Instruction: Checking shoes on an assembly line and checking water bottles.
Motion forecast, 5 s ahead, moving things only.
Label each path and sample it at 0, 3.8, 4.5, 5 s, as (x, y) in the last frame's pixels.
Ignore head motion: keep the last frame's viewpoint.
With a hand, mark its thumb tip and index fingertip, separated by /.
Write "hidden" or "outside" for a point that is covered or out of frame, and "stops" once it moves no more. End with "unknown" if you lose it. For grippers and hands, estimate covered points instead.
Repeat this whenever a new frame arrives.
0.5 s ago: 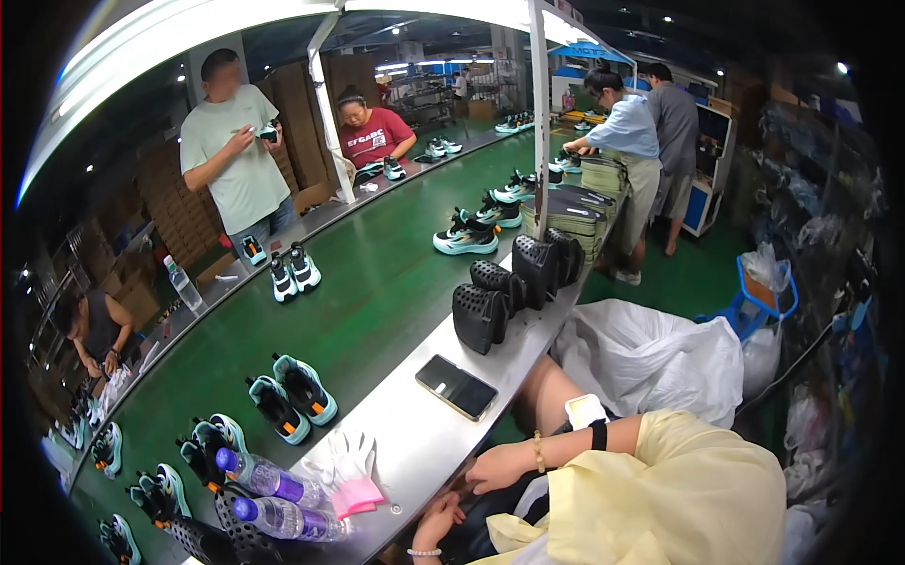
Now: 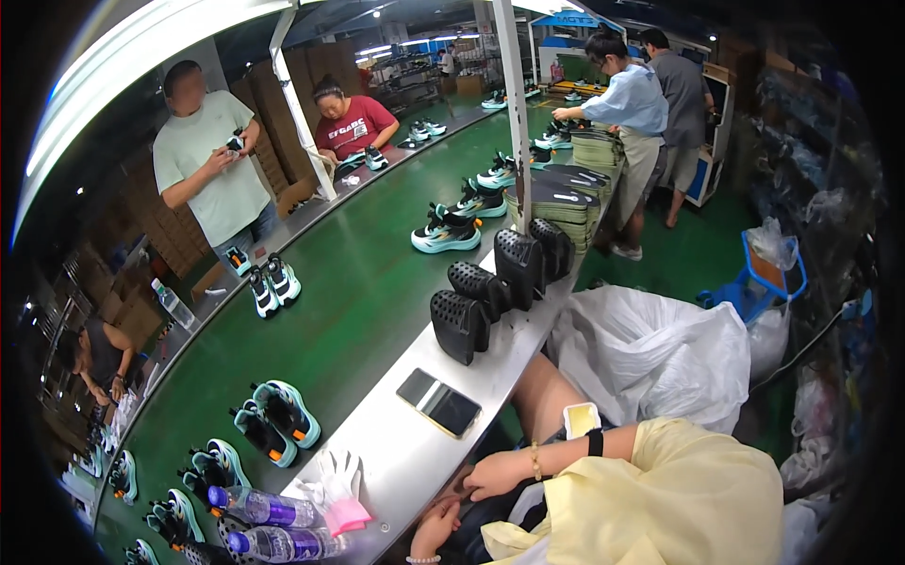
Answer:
black and mint sneaker: (264, 434) hidden (288, 343) (317, 375)
right hand: (476, 501)/(478, 489) (657, 348)/(650, 346) (595, 362)/(586, 364) (549, 239)/(566, 234)

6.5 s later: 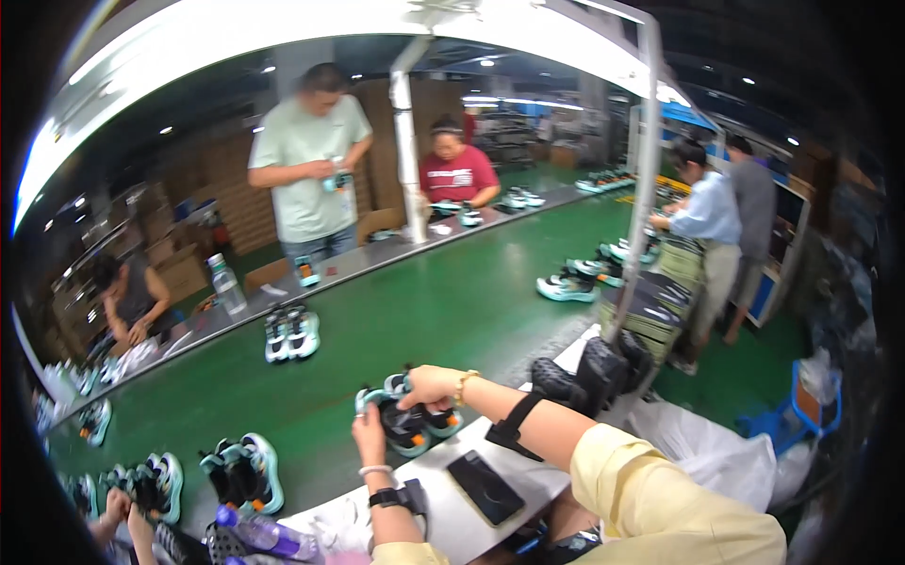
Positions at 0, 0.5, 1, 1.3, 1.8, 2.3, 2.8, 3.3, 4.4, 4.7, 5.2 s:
black and mint sneaker: (394, 422) (385, 423) (388, 420) (391, 425) (372, 419) (376, 428) (374, 427) (376, 420) (353, 425) (349, 420) (436, 386)
black and mint sneaker: (433, 410) (433, 410) (433, 410) (433, 410) (433, 410) (433, 410) (433, 410) (433, 410) (384, 412) (378, 410) (453, 385)
left hand: (375, 400)/(378, 402) (383, 402)/(382, 397) (381, 403)/(374, 397) (405, 416)/(381, 400) (372, 409)/(350, 399) (371, 417)/(348, 402) (369, 417)/(342, 405) (371, 413)/(343, 399) (411, 449)/(395, 436) (407, 449)/(392, 439) (424, 446)/(405, 426)
right hand: (406, 404)/(435, 404) (394, 415)/(411, 411) (392, 428)/(409, 424) (530, 447)/(529, 442) (648, 364)/(644, 363) (671, 393)/(664, 391) (652, 358)/(651, 346) (648, 363)/(662, 345) (390, 418)/(393, 416) (383, 411)/(384, 413) (435, 443)/(435, 446)

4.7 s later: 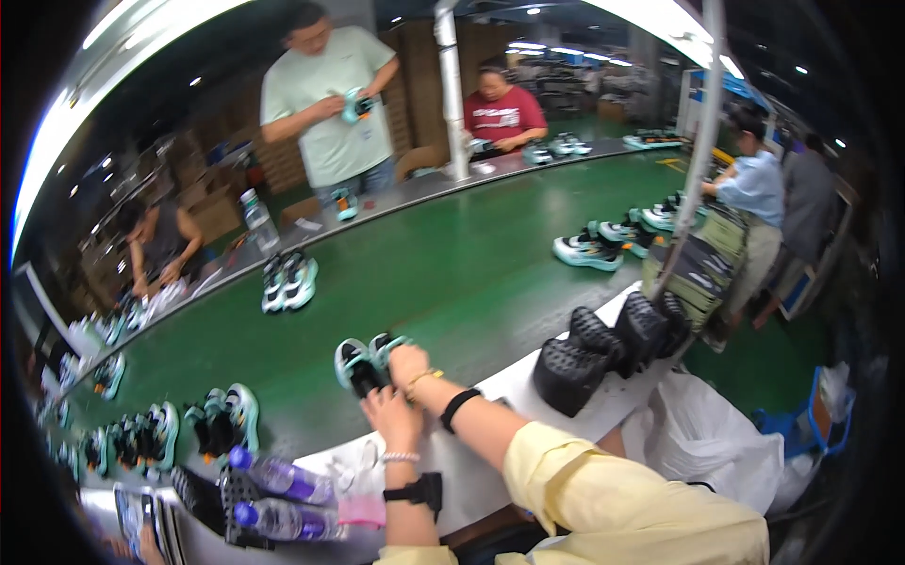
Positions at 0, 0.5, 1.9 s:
black and mint sneaker: (358, 369) (453, 335) (332, 384)
black and mint sneaker: (392, 357) (473, 334) (370, 373)
left hand: (418, 401)/(403, 390) (437, 399)/(418, 376) (478, 404)/(478, 401)
right hand: (396, 359)/(398, 361) (449, 396)/(449, 398) (520, 442)/(523, 415)

